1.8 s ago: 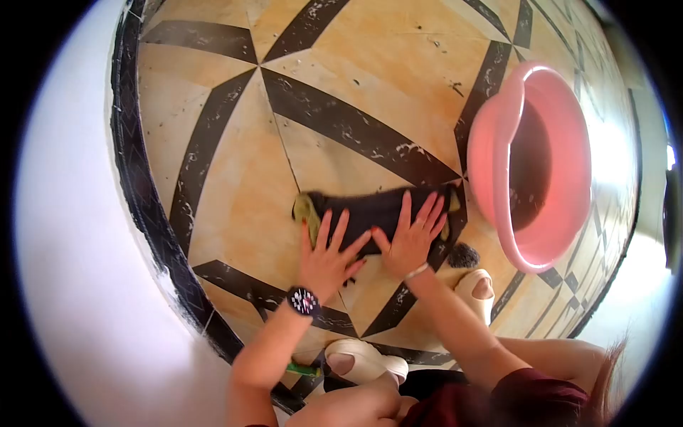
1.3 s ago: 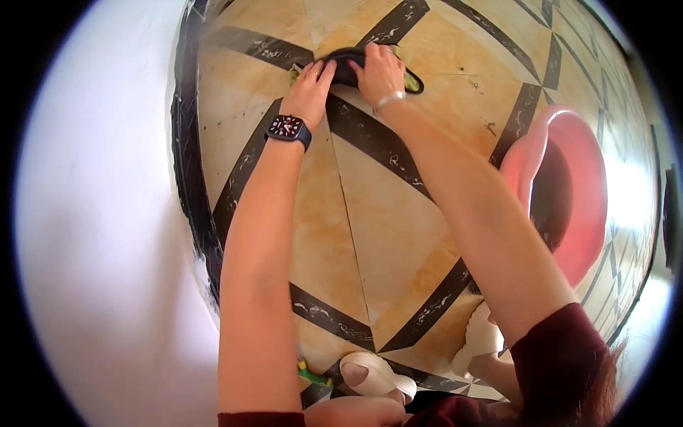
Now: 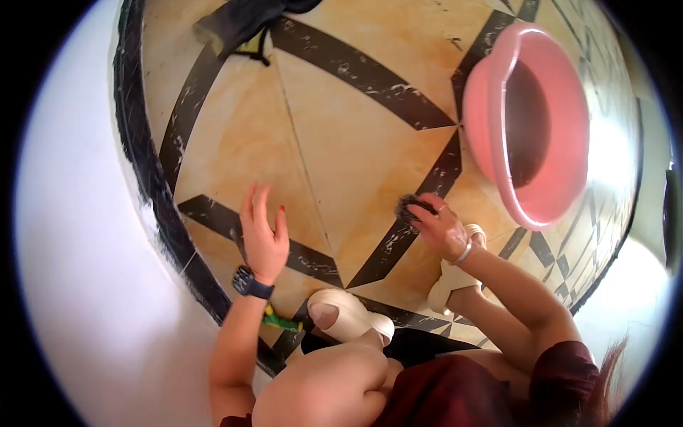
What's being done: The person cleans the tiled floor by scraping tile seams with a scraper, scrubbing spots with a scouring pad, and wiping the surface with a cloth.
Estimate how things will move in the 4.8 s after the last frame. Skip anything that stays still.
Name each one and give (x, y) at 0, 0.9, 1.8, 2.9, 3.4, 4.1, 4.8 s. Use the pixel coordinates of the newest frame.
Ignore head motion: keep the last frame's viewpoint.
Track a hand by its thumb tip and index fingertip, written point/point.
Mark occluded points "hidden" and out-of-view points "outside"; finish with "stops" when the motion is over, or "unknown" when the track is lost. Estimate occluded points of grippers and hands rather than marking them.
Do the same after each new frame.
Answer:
steel wool scouring pad: (413, 209) (306, 207) (319, 253) (189, 178) (197, 176) (271, 210) (222, 287)
metal scraper with green and yellow handle: (265, 306) (265, 306) (265, 306) (265, 306) (233, 298) (230, 294) (214, 295)
left hand: (278, 212)/(266, 186) (229, 247)/(219, 235) (245, 250)/(235, 237) (249, 261)/(247, 267) (270, 258)/(260, 264) (248, 300)/(248, 304) (223, 283)/(245, 297)
right hand: (416, 222)/(410, 206) (323, 209)/(313, 203) (332, 256)/(331, 255) (209, 190)/(205, 188) (212, 179)/(207, 178) (266, 201)/(269, 192) (208, 270)/(226, 272)

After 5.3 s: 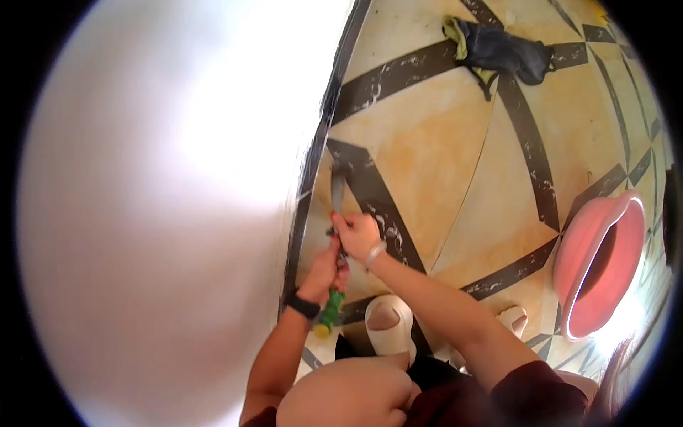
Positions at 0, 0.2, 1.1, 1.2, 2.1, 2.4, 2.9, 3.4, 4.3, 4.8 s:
dark grey and green cloth: (497, 53) (497, 53) (497, 53) (497, 53) (472, 42) (334, 183) (461, 11) (519, 126) (565, 80) (568, 84)
steel wool scouring pad: (336, 235) (336, 228) (336, 198) (336, 195) (489, 62) hidden hidden hidden hidden hidden
metal scraper with green and yellow handle: (337, 240) (364, 212) (360, 167) (368, 198) (365, 247) (352, 264) (361, 232) (388, 216) (477, 163) (484, 173)
left hand: (333, 237)/(340, 263) (359, 218)/(377, 234) (364, 194)/(374, 202) (366, 230)/(374, 241) (358, 268)/(359, 267) (345, 281)/(350, 285) (354, 256)/(356, 257) (383, 239)/(384, 246) (472, 166)/(468, 186) (485, 172)/(480, 193)
right hand: (334, 215)/(338, 228) (362, 173)/(364, 186) (377, 145)/(378, 137) (345, 215)/(338, 206) (478, 57)/(481, 46) (349, 241)/(337, 230) (457, 26)/(459, 15) (509, 158)/(506, 142) (568, 98)/(569, 91) (487, 132)/(484, 152)

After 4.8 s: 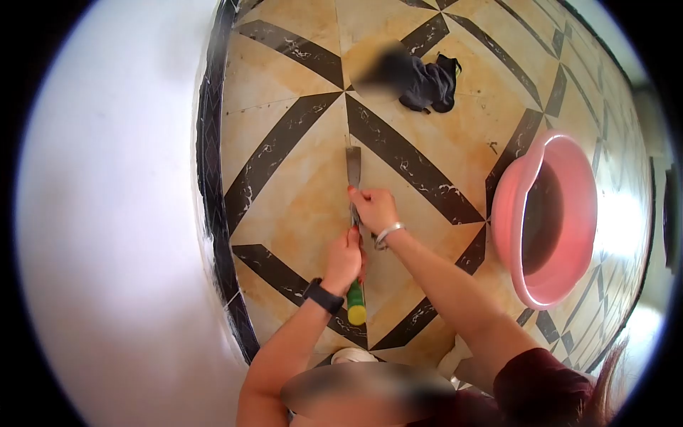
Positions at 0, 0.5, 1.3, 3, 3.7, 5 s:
dark grey and green cloth: (414, 79) (411, 75) (424, 32) (435, 261) (509, 207) (510, 182)
metal scraper with green and yellow handle: (355, 224) (310, 272) (291, 279) (313, 194) stops
pink plastic basin: (544, 219) (544, 219) (544, 219) (553, 225) (555, 166) (543, 89)
left hand: (355, 224)/(362, 242) (310, 289)/(319, 302) (298, 296)/(309, 308) (541, 273)/(533, 275) (552, 169)/(550, 173) (479, 276)/(486, 266)
right hand: (347, 183)/(357, 200) (403, 86)/(405, 66) (402, 38)/(403, 27) (463, 263)/(456, 266) (497, 232)/(486, 220) (497, 211)/(503, 192)

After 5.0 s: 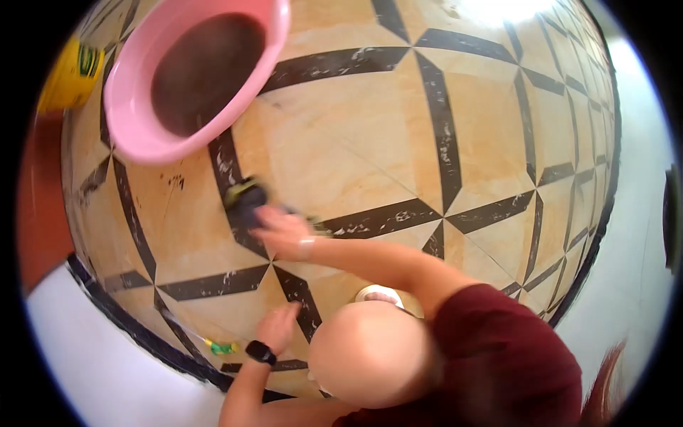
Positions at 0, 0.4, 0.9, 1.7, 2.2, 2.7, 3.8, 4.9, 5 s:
dark grey and green cloth: (254, 208) (398, 138) (243, 180) (434, 215) (215, 215) (219, 207) (219, 208) (277, 278) (287, 278)
steel wool scouring pad: hidden hidden hidden hidden hidden (456, 202) (342, 254) (344, 174) (344, 167)
left hand: (292, 320)/(295, 304) (255, 297)/(256, 279) (295, 238)/(276, 221) (408, 272)/(412, 245) (210, 257)/(208, 247) (246, 220)/(236, 199) (226, 216)/(212, 197) (297, 302)/(305, 291) (304, 298)/(314, 286)
right hand: (275, 237)/(263, 217) (415, 140)/(414, 113) (266, 191)/(261, 177) (445, 231)/(459, 207) (245, 237)/(243, 215) (457, 204)/(462, 198) (350, 257)/(347, 254) (333, 237)/(326, 232) (348, 178)/(349, 174)

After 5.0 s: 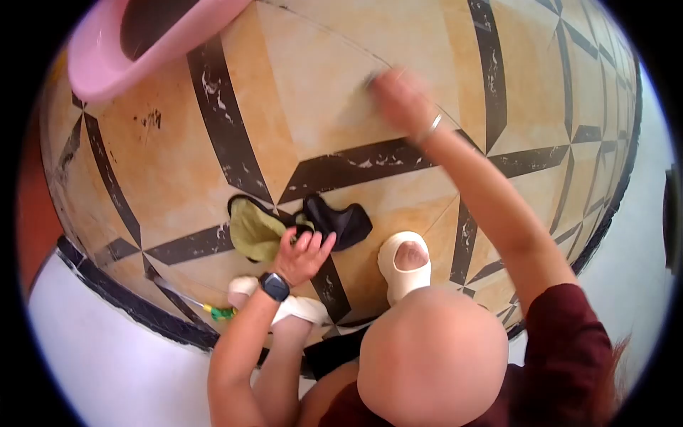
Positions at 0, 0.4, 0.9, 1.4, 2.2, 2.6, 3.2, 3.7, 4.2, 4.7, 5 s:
dark grey and green cloth: (297, 226) (299, 223) (340, 212) (245, 52) (244, 237) (249, 224) (238, 201) (85, 166) (136, 173) (108, 182) (105, 188)
steel wool scouring pad: (372, 83) (402, 83) (389, 125) (448, 108) hidden hidden (287, 127) (238, 99) (226, 171) (156, 185) (182, 221)
left hand: (318, 251)/(333, 236) (329, 251)/(354, 244) (407, 220)/(419, 208) (283, 34)/(283, 12) (272, 256)/(286, 239) (280, 239)/(292, 218) (273, 205)/(279, 183) (83, 195)/(79, 179) (151, 180)/(149, 161) (120, 198)/(113, 183) (111, 195)/(104, 183)
right hand: (377, 98)/(379, 93) (380, 123)/(380, 120) (386, 121)/(389, 118) (451, 92)/(451, 91) (283, 193)/(266, 192) (218, 168)/(211, 167) (283, 122)/(278, 117) (242, 101)/(235, 93) (227, 175)/(221, 161) (160, 190)/(161, 187) (174, 197)/(176, 190)

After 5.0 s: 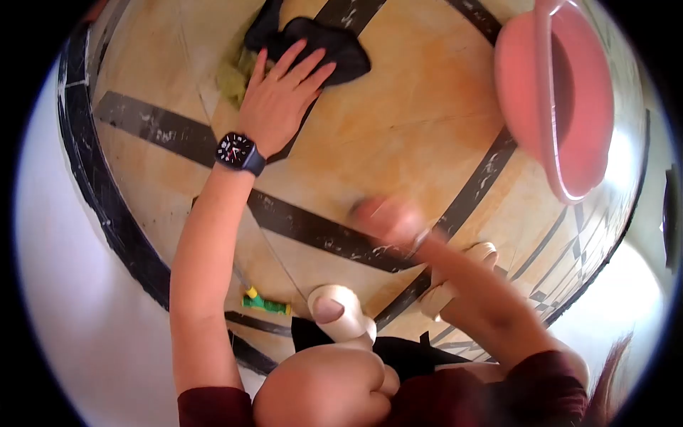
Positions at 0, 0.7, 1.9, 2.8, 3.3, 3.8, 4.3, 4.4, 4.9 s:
steel wool scouring pad: (360, 210) (349, 241) (192, 224) (223, 310) (154, 256) (194, 237) (160, 220) (177, 212) (146, 224)
metal scraper with green and yellow handle: (249, 289) (249, 289) (279, 318) (275, 296) stops
left hand: (312, 86)/(331, 63) (242, 262)/(219, 260) (283, 323)/(280, 324) (231, 304)/(227, 307) (166, 269)/(149, 266) (244, 271)/(198, 272) unknown
right hand: (379, 185)/(382, 179) (361, 257)/(346, 254) (190, 225)/(184, 221) (273, 266)/(264, 263) (291, 230)/(283, 226) (218, 243)/(194, 238) (176, 220)/(169, 221) (188, 218)/(180, 217) (168, 222)/(158, 222)

